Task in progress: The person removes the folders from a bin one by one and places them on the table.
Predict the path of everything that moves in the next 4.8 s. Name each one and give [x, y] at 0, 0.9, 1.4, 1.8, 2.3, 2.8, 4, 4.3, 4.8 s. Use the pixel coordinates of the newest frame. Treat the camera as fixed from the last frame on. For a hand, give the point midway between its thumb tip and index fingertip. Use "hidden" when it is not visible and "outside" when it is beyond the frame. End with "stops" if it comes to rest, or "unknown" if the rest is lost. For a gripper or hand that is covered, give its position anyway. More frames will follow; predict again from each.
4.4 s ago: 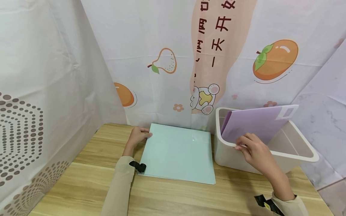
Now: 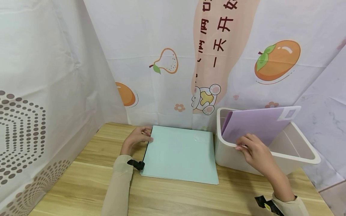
left hand: [150, 135] [156, 121] [177, 114] [206, 109] [225, 106] [235, 116] [237, 122] [235, 122] [233, 124]

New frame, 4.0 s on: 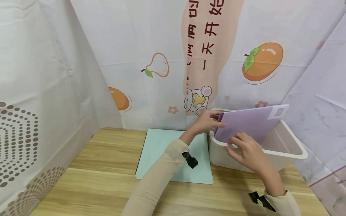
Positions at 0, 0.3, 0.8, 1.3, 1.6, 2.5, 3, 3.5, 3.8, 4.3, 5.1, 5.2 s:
purple folder with white label: [247, 127] [247, 127] [246, 127] [247, 127] [247, 127] [247, 125] [247, 107] [232, 86] [223, 102] [223, 108] [216, 111] [216, 110]
left hand: [227, 121] [225, 122] [223, 123] [222, 123] [222, 123] [220, 119] [212, 103] [191, 91] [183, 89] [184, 92] [175, 97] [174, 97]

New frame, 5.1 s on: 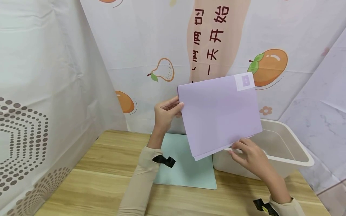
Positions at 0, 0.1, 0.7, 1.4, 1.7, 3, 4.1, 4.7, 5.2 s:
purple folder with white label: [221, 115] [220, 114] [214, 104] [190, 103] [181, 103] [168, 130] [176, 141] [177, 144] [174, 145]
left hand: [181, 101] [179, 100] [166, 94] [143, 94] [135, 95] [132, 107] [144, 121] [146, 123] [142, 124]

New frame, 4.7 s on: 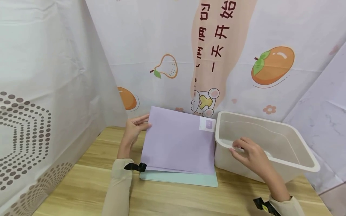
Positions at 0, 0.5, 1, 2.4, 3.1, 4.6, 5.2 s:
purple folder with white label: [180, 142] [176, 142] [176, 143] [176, 145] [175, 146] [175, 150] [175, 150]
left hand: [148, 120] [144, 121] [143, 123] [143, 126] [142, 127] [144, 130] [143, 131]

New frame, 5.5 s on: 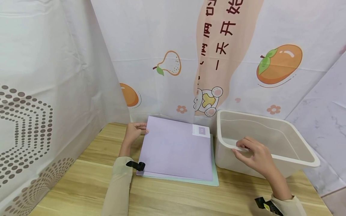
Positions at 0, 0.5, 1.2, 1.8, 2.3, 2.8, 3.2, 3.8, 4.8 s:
purple folder with white label: [177, 148] [178, 150] [178, 150] [177, 150] [177, 150] [178, 151] [178, 151] [179, 154] [181, 158]
left hand: [145, 129] [146, 129] [146, 130] [146, 130] [146, 130] [146, 130] [146, 132] [147, 135] [151, 138]

